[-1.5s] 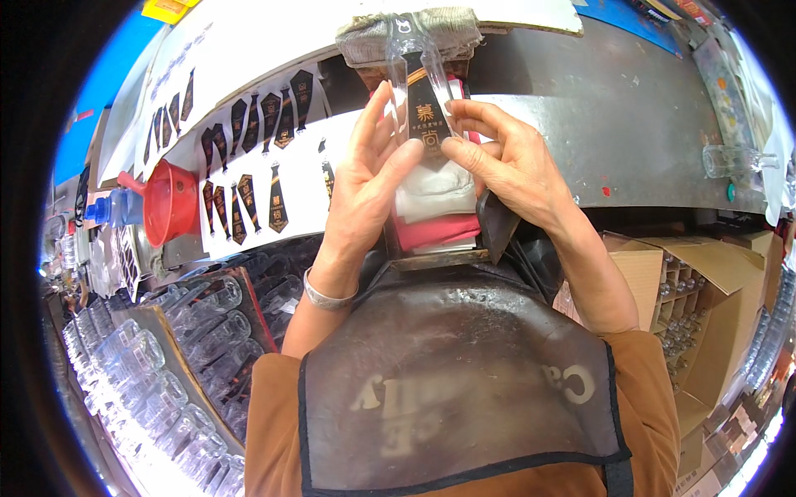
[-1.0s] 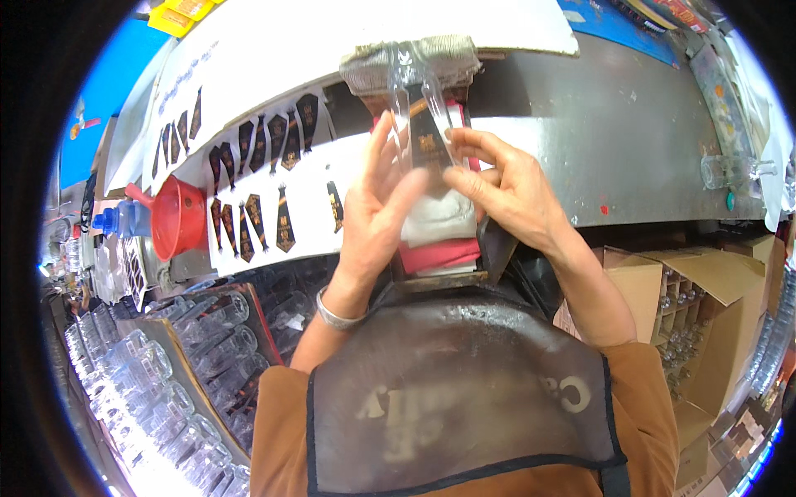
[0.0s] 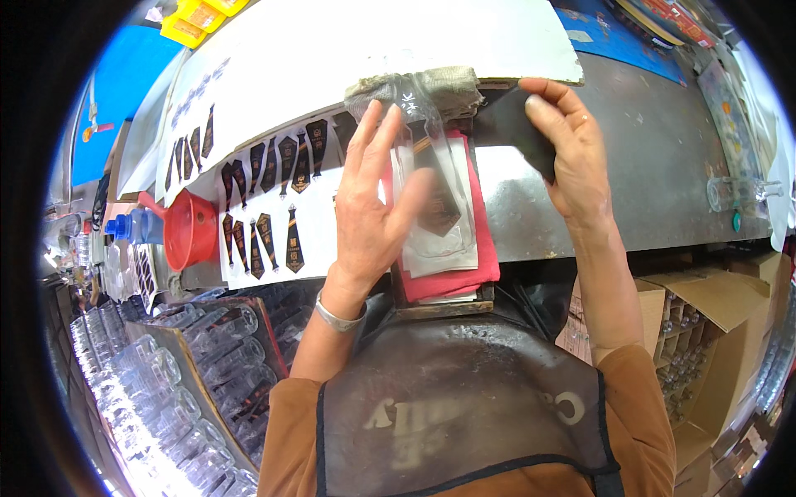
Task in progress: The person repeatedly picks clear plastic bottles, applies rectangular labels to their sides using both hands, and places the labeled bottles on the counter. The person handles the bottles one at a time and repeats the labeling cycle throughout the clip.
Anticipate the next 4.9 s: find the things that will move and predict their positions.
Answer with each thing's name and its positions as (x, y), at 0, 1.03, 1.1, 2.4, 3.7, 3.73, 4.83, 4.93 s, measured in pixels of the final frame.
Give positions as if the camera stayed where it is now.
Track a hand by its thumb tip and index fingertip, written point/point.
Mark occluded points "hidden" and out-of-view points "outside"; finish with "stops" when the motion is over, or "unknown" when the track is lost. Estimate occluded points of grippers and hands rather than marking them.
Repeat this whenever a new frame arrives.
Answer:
black rubber scraper: (522, 130) (446, 58) (446, 57) (467, 92) (477, 189) (477, 190) (435, 211) (445, 220)
left hand: (422, 173)/(396, 113) (429, 175)/(370, 105) (428, 175)/(370, 106) (433, 259)/(372, 169) (394, 117)/(426, 130) (394, 117)/(426, 130) (447, 258)/(369, 166) (443, 257)/(370, 167)
right hand: (522, 107)/(514, 87) (453, 63)/(429, 33) (454, 61)/(433, 32) (475, 107)/(468, 75) (427, 128)/(444, 139) (427, 128)/(443, 139) (443, 210)/(419, 194) (446, 259)/(423, 248)

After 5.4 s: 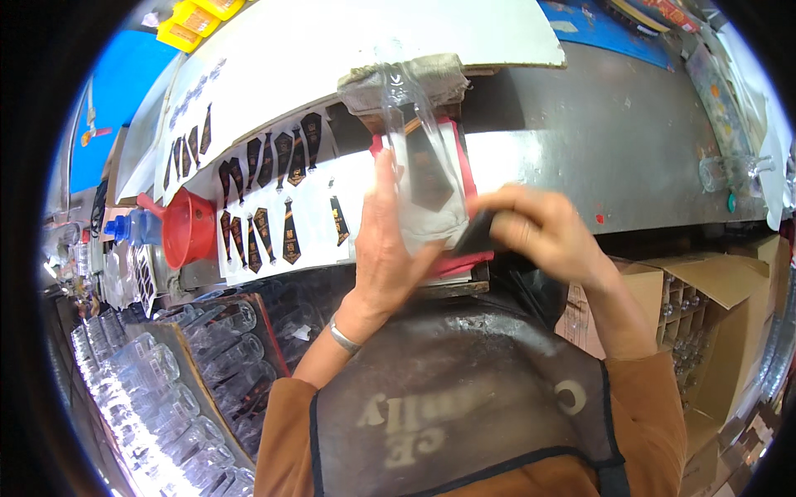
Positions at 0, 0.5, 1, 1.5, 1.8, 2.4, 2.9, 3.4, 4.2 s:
clear bottle: (420, 155) (428, 152) (430, 142) (430, 142) (430, 142) (418, 148) (418, 138) (421, 151) (420, 153)
black rubber scraper: (481, 234) (485, 219) (528, 233) (532, 232) hidden hidden hidden (476, 239) (472, 233)
clear barcode label: hidden hidden hidden (232, 101) (234, 118) (236, 125) (403, 150) (420, 152) (417, 158)
left hand: (443, 225)/(380, 150) (443, 240)/(396, 166) (246, 60)/(215, 59) (260, 124)/(237, 102) (241, 142)/(235, 132) (235, 135)/(236, 126) (448, 237)/(448, 173) (420, 182)/(415, 123) (409, 180)/(405, 126)
right hand: (499, 216)/(481, 215) (469, 208)/(471, 181) (508, 174)/(511, 156) (516, 179)/(517, 161) (479, 234)/(484, 159) (445, 233)/(456, 159) (451, 231)/(453, 161) (436, 178)/(446, 134) (430, 169)/(439, 133)

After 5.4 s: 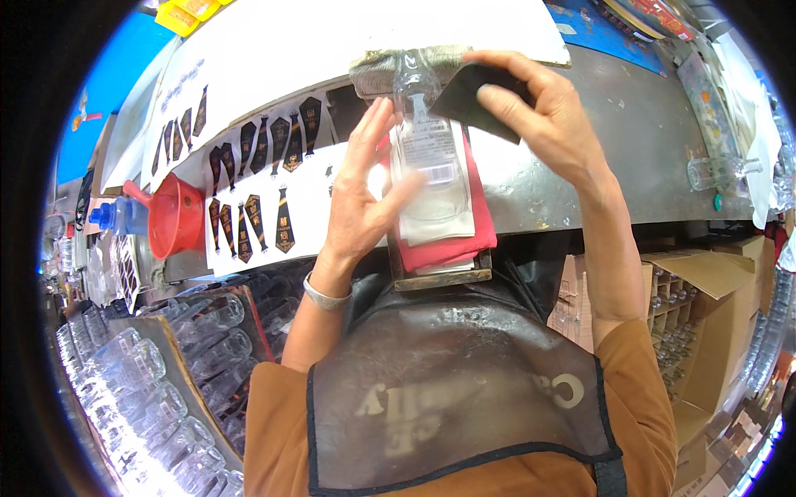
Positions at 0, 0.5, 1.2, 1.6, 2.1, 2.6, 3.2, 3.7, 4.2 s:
clear bottle: (429, 139) (440, 138) (431, 140) (407, 149) (421, 156) (418, 140) (227, 4) outside outside
black rubber scraper: (475, 102) (386, 48) (424, 160) (445, 230) (430, 118) (494, 98) (556, 200) hidden hidden
clear barcode label: (432, 149) (440, 146) (432, 151) (411, 157) (431, 165) (428, 151) hidden hidden hidden
left hand: (423, 176)/(391, 105) (459, 221)/(371, 127) (442, 226)/(357, 132) (420, 231)/(366, 140) (440, 230)/(379, 131) (417, 34)/(389, 10) unknown
right hand: (478, 95)/(461, 65) (411, 89)/(389, 74) (431, 132)/(420, 110) (461, 228)/(449, 210) (440, 117)/(430, 90) (485, 101)/(475, 79) (575, 177)/(557, 173) (772, 185)/(774, 181) (736, 158)/(741, 152)

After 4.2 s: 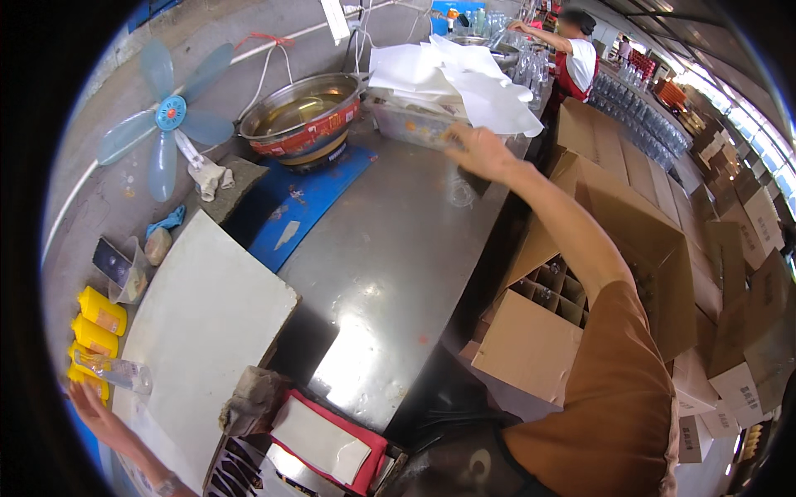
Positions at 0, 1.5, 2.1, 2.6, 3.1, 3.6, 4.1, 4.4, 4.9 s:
clear bottle: (466, 178) (293, 422) (291, 420) (291, 420) (294, 425) (299, 424) (298, 427) (299, 427) (292, 423)
black rubber scraper: hidden (380, 432) (399, 406) (392, 417) (380, 443) (371, 418) (360, 429) (360, 429) (370, 421)
black tie-shaped label: (181, 488) (181, 488) (181, 488) (196, 485) (246, 455) (292, 448) (295, 435) stops
left hand: (84, 383)/(73, 378) (323, 456)/(276, 445) outside outside/(198, 496) (254, 445)/(249, 438) (303, 454)/(286, 449) (298, 435)/(260, 412) (295, 433)/(259, 411) (287, 441)/(248, 424)
right hand: (448, 152)/(448, 137) (327, 424)/(313, 410) (342, 387)/(333, 382) (344, 405)/(328, 389) (344, 449)/(311, 405) (311, 413)/(304, 399) (304, 430)/(290, 399) (304, 429)/(291, 400) (309, 421)/(296, 402)

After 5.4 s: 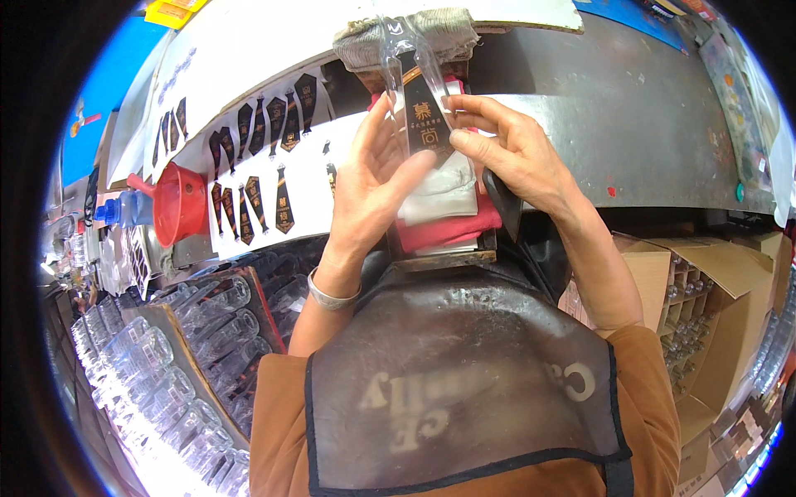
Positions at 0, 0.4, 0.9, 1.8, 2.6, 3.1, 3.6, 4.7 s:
black rubber scraper: (501, 203) (500, 208) (500, 207) (514, 121) (444, 26) (433, 25) (438, 68) (483, 117)
left hand: (429, 158)/(390, 98) (421, 151)/(392, 97) (422, 150)/(394, 98) (436, 132)/(383, 57) (439, 134)/(372, 56) (444, 136)/(367, 55) (425, 140)/(350, 64) (387, 48)/(411, 86)
right hand: (450, 137)/(448, 106) (447, 144)/(447, 105) (447, 144)/(448, 106) (523, 80)/(501, 75) (440, 18)/outside (432, 11)/outside (438, 72)/(406, 53) (403, 45)/(439, 92)

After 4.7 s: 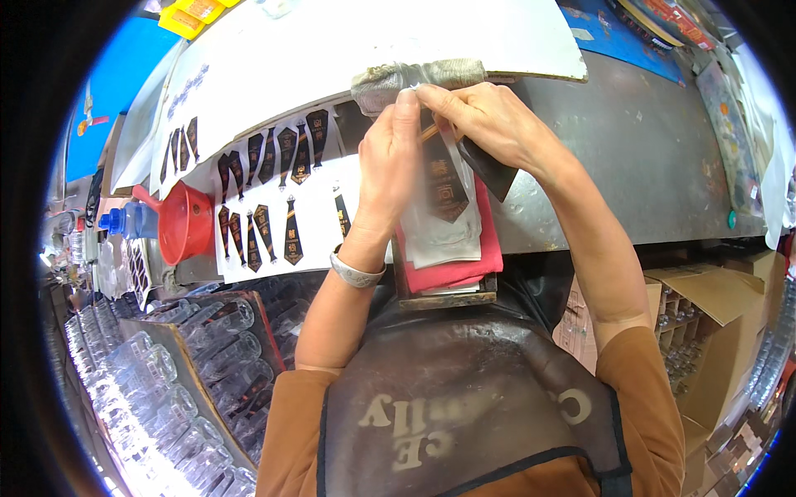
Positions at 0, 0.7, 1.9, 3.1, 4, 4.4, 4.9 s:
black rubber scraper: (490, 168) (504, 120) (498, 233) (493, 245) stops
left hand: (402, 93)/(421, 130) (379, 124)/(388, 115) (452, 245)/(393, 156) (408, 128)/(383, 106) (409, 107)/(401, 105) (424, 171)/(406, 136) (423, 173)/(405, 136)
right hand: (420, 95)/(449, 139) (486, 69)/(467, 78) (519, 220)/(502, 209) (456, 196)/(469, 177) (457, 189)/(462, 182) stops

